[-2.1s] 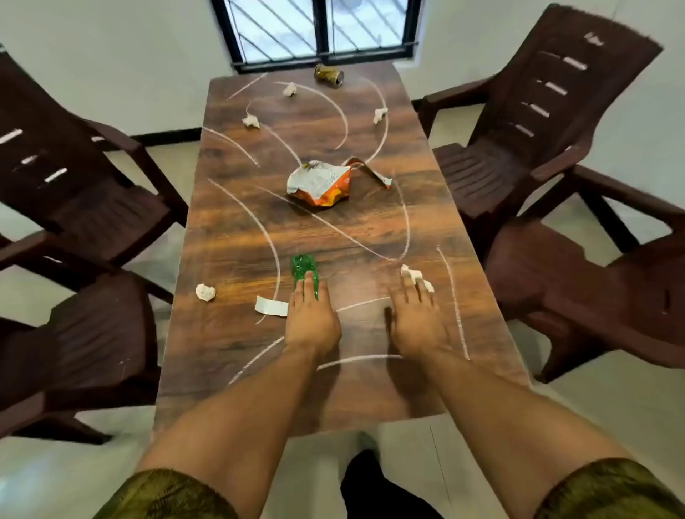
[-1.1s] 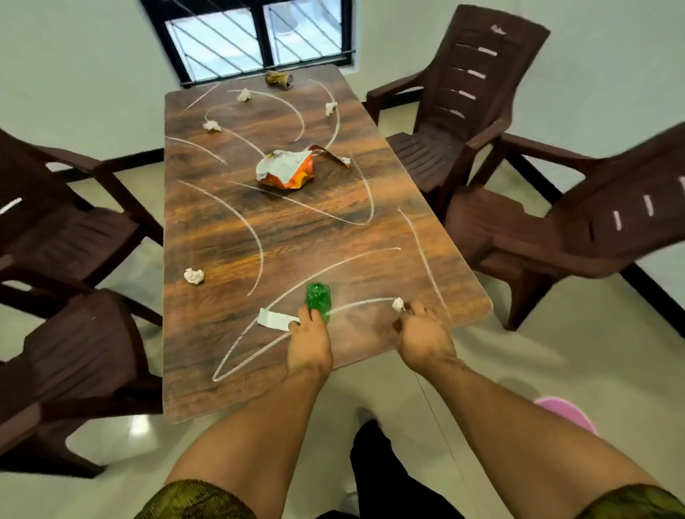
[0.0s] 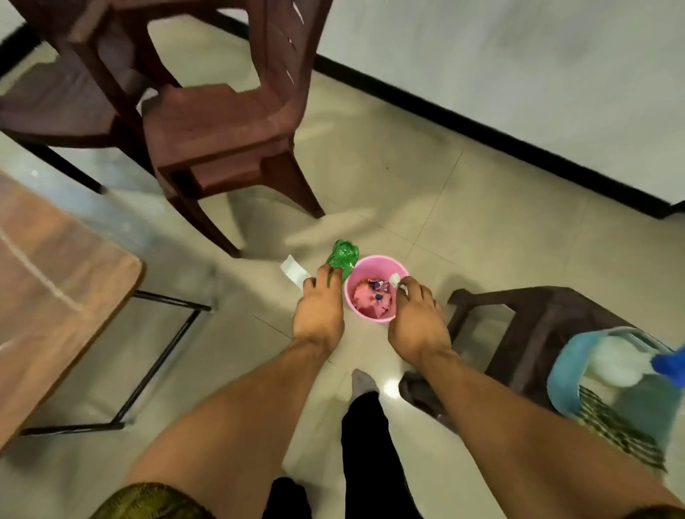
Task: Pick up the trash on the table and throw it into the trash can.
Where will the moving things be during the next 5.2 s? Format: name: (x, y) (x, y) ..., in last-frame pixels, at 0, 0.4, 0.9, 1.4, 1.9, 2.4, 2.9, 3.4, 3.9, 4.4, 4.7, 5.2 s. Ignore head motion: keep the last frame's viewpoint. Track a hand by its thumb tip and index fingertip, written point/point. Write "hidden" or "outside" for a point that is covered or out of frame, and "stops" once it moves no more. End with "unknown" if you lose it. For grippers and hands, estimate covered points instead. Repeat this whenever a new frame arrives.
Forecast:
crushed green plastic bottle with white label: (342, 258) (358, 266) (378, 273) (386, 288) (376, 286) hidden hidden hidden hidden hidden hidden hidden
left hand: (322, 309)/(336, 270) (344, 299)/(354, 273) (375, 298)/(374, 279) (372, 298)/(366, 283) (354, 313)/(345, 289) (230, 379)/(210, 331) outside outside outside outside outside outside
right hand: (399, 323)/(398, 286) (394, 301)/(383, 277) (378, 290)/(371, 290) (387, 303)/(384, 300) (397, 301)/(397, 292) (243, 353)/(262, 316) outside outside outside outside outside outside

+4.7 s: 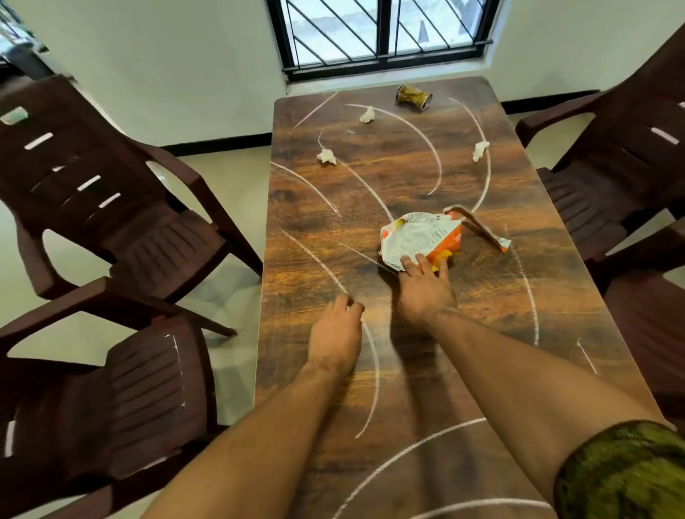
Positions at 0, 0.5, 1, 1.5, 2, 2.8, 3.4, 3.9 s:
torn orange and silver snack bag: (421, 240) (490, 315) outside outside outside outside stops
left hand: (356, 318)/(362, 304) (374, 434)/(385, 413) outside outside outside outside outside outside
right hand: (404, 288)/(398, 270) (463, 444)/(461, 386) outside outside outside outside outside outside

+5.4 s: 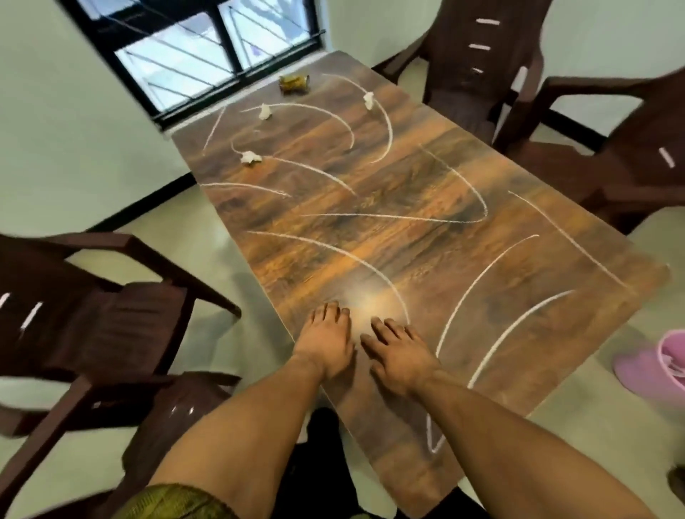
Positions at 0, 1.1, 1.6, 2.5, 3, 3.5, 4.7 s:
crumpled white paper wad: (250, 157) (250, 157) (252, 147) (255, 128) (340, 192) (414, 312) outside
crumpled white paper wad: (264, 111) (264, 111) (264, 111) (281, 117) (376, 226) (446, 372) outside
left hand: (353, 335)/(345, 308) (282, 192)/(286, 186) (252, 143)/(259, 147) (248, 118)/(251, 121) (332, 187)/(337, 187) (409, 302)/(423, 303) outside
right hand: (372, 358)/(362, 331) (301, 204)/(309, 199) (270, 131)/(279, 130) (267, 123)/(275, 112) (351, 240)/(369, 218) (413, 376)/(447, 363) outside

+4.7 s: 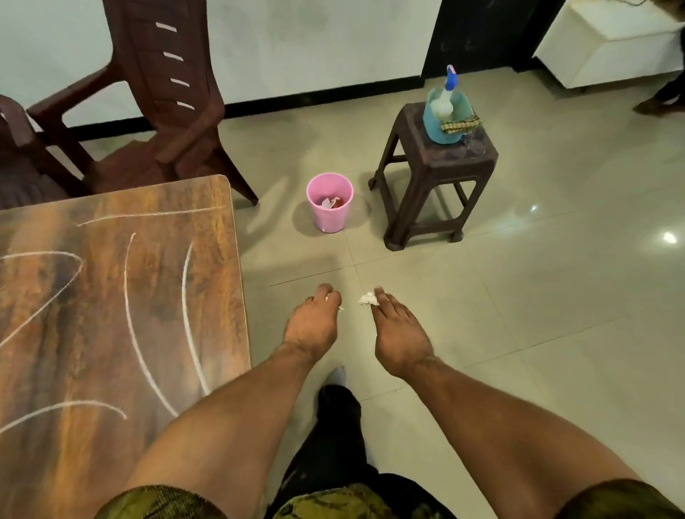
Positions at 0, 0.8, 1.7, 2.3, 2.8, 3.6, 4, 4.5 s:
crumpled white paper wad: (340, 308) hidden (331, 171) hidden hidden hidden hidden hidden
crumpled white paper wad: (368, 299) (340, 163) hidden hidden hidden hidden hidden hidden
left hand: (323, 315)/(334, 303) (310, 174)/(319, 165) (330, 180)/(331, 180) (322, 189)/(317, 182) (303, 171)/(286, 169) (239, 446)/(197, 464) (167, 506)/outside outside
right hand: (387, 330)/(374, 293) (353, 174)/(342, 158) (331, 183)/(326, 184) (336, 173)/(335, 173) (312, 158)/(311, 154) (222, 421)/(187, 405) (147, 484)/(108, 472) (66, 493)/(44, 475)

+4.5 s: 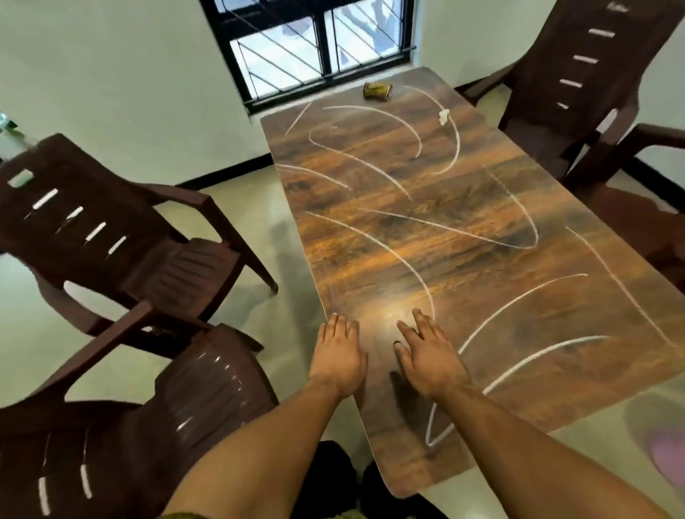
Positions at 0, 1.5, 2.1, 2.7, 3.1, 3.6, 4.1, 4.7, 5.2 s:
elongated crumpled white paper: (444, 117) (444, 117) (444, 117) (435, 115) (404, 158) (391, 277) (398, 366) outside outside
crushed gold can: (377, 91) (377, 91) (381, 90) (381, 116) (395, 166) (390, 266) (414, 360) (532, 485) outside
left hand: (362, 343)/(353, 315) (323, 143)/(327, 134) (370, 84)/(379, 73) (368, 95)/(380, 89) (374, 138)/(391, 133) (366, 233)/(389, 231) (383, 319)/(412, 321) (517, 495)/(556, 487) outside
right hand: (398, 340)/(400, 315) (338, 152)/(355, 147) (388, 114)/(401, 116) (414, 113)/(428, 117) (377, 158)/(396, 158) (355, 272)/(381, 279) (360, 344)/(388, 366) outside outside

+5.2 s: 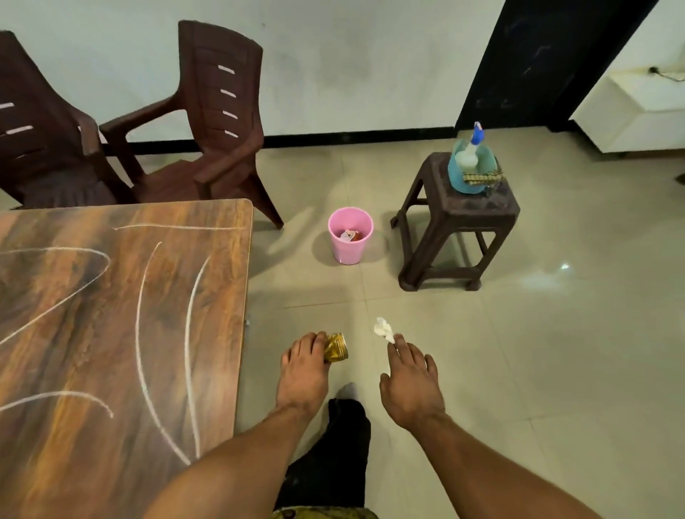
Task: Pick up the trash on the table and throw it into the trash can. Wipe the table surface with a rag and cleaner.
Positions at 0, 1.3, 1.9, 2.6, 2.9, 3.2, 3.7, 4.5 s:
elongated crumpled white paper: (383, 330) (358, 199) (348, 198) hidden hidden hidden hidden hidden
crushed gold can: (333, 348) (347, 234) (355, 238) (345, 233) stops
left hand: (326, 357)/(321, 326) (349, 209)/(345, 205) (350, 211)/(343, 203) (353, 186)/(344, 176) (384, 158)/(374, 150) (433, 140)/(425, 131) (480, 143)/(470, 133) (479, 132)/(473, 131)
right hand: (385, 372)/(391, 340) (368, 213)/(360, 203) (354, 209)/(355, 207) (365, 182)/(368, 176) (384, 152)/(391, 146) (440, 133)/(448, 130) (489, 172)/(479, 163) (490, 174)/(480, 173)

